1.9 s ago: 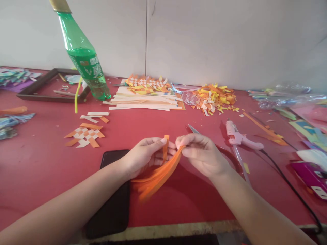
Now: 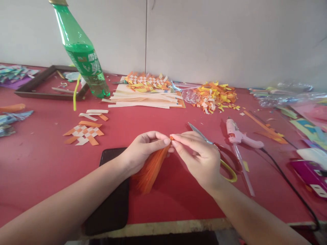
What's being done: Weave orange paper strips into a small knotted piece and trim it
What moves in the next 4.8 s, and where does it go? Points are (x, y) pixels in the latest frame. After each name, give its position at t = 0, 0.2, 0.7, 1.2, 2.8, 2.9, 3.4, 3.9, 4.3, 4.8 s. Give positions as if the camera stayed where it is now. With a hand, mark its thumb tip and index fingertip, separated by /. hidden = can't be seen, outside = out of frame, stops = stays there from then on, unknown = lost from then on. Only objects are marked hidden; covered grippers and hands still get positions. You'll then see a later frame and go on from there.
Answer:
bundle of orange paper strips: (153, 167) (151, 167) (151, 167) (155, 172) (207, 140) hidden hidden (178, 107) (172, 104) (172, 104)
left hand: (171, 139)/(167, 142) (171, 140)/(168, 143) (171, 140)/(167, 143) (174, 141)/(171, 149) (146, 135)/(154, 127) (145, 133)/(151, 126) (142, 131)/(144, 126) stops
right hand: (177, 142)/(170, 137) (175, 142)/(172, 138) (175, 144)/(172, 142) (174, 143)/(172, 144) (198, 124)/(197, 123) (200, 117)/(199, 113) (187, 90)/(186, 89) (193, 111)/(191, 109) (176, 103)/(174, 99) (147, 109)/(143, 97)

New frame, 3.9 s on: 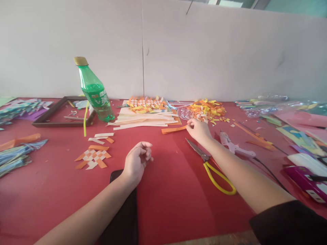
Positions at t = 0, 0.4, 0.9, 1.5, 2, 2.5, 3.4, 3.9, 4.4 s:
bundle of long cream paper strips: (144, 120) (144, 120) (141, 120) (142, 121) (141, 117) (163, 139) (157, 188) (157, 183) (159, 187)
left hand: (147, 152)/(149, 147) (147, 152)/(150, 146) (148, 151)/(149, 146) (148, 152)/(150, 147) (147, 152)/(150, 147) (147, 145)/(150, 144) (170, 158)/(170, 171) (165, 155)/(168, 159) (172, 163)/(174, 163)
right hand: (189, 127)/(187, 125) (173, 122)/(171, 118) (148, 128)/(144, 118) (144, 128)/(144, 122) (146, 118)/(144, 114) (148, 128)/(149, 132) (169, 151)/(170, 154) (173, 152)/(173, 157) (172, 151)/(176, 151)

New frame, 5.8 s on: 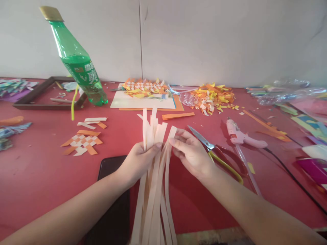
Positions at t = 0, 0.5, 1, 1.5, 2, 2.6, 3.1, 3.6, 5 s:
left hand: (164, 142)/(168, 149) (164, 146)/(163, 155) (165, 145)/(163, 155) (168, 152)/(163, 155) (162, 141)/(161, 154) (163, 141)/(161, 155) (163, 140)/(165, 148) (168, 148)/(166, 152) (171, 156)/(166, 154)
right hand: (170, 139)/(173, 136) (168, 142)/(171, 145) (170, 139)/(175, 139) (169, 143)/(175, 145) (169, 142)/(175, 144) (169, 146)/(179, 147) (170, 144)/(175, 144) (163, 148)/(167, 146) (168, 145)/(167, 140)

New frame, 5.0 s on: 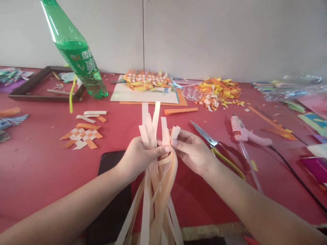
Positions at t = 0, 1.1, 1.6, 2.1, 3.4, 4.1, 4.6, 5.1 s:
bundle of long cream paper strips: (158, 178) (157, 179) (165, 182) (158, 179) (164, 181) stops
left hand: (174, 153)/(168, 150) (170, 144)/(165, 144) (149, 125)/(151, 130) (158, 129)/(159, 133) (167, 140)/(164, 149) (166, 147)/(163, 159) (169, 144)/(172, 153) (173, 151)/(167, 162)
right hand: (171, 140)/(170, 136) (174, 140)/(179, 144) unknown

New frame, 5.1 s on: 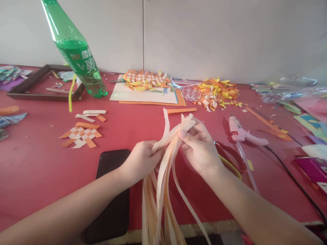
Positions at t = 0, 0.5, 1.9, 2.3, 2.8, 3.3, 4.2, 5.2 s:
bundle of long cream paper strips: (162, 178) (161, 178) (165, 179) (166, 178) (168, 180) (171, 183) (169, 178) (168, 180)
left hand: (172, 150)/(165, 161) (164, 134)/(166, 145) (165, 143)/(162, 154) (166, 147)/(161, 159) (163, 153)/(167, 164) (168, 156)/(175, 163) (167, 149)/(159, 163) (173, 148)/(174, 149)
right hand: (180, 132)/(186, 124) (183, 129)/(187, 130) (172, 137)/(177, 137) (174, 134)/(179, 137) (177, 136)/(181, 137) (181, 139)/(185, 140) (181, 128)/(185, 130) (173, 135)/(178, 135)

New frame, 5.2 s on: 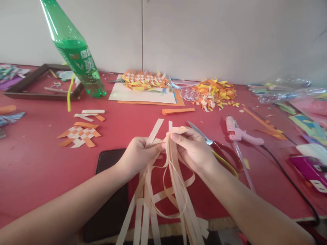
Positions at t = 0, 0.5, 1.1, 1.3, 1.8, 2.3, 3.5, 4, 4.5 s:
bundle of long cream paper strips: (167, 178) (178, 195) (166, 180) (167, 180) (165, 180) (167, 180) (165, 187) (164, 188) (168, 184)
left hand: (171, 147)/(172, 148) (151, 126)/(153, 128) (161, 134)/(162, 132) (156, 128)/(156, 130) (165, 140)/(157, 143) (160, 131)/(155, 138) (153, 119)/(168, 124) (158, 129)/(163, 129) (161, 134)/(161, 131)
right hand: (172, 134)/(176, 134) (214, 159)/(202, 156) (169, 140)/(173, 140) (168, 142)/(172, 142) (166, 138)/(171, 137) (172, 132)/(176, 127) (154, 147)/(155, 141) (154, 148)/(158, 146) (168, 135)/(171, 133)

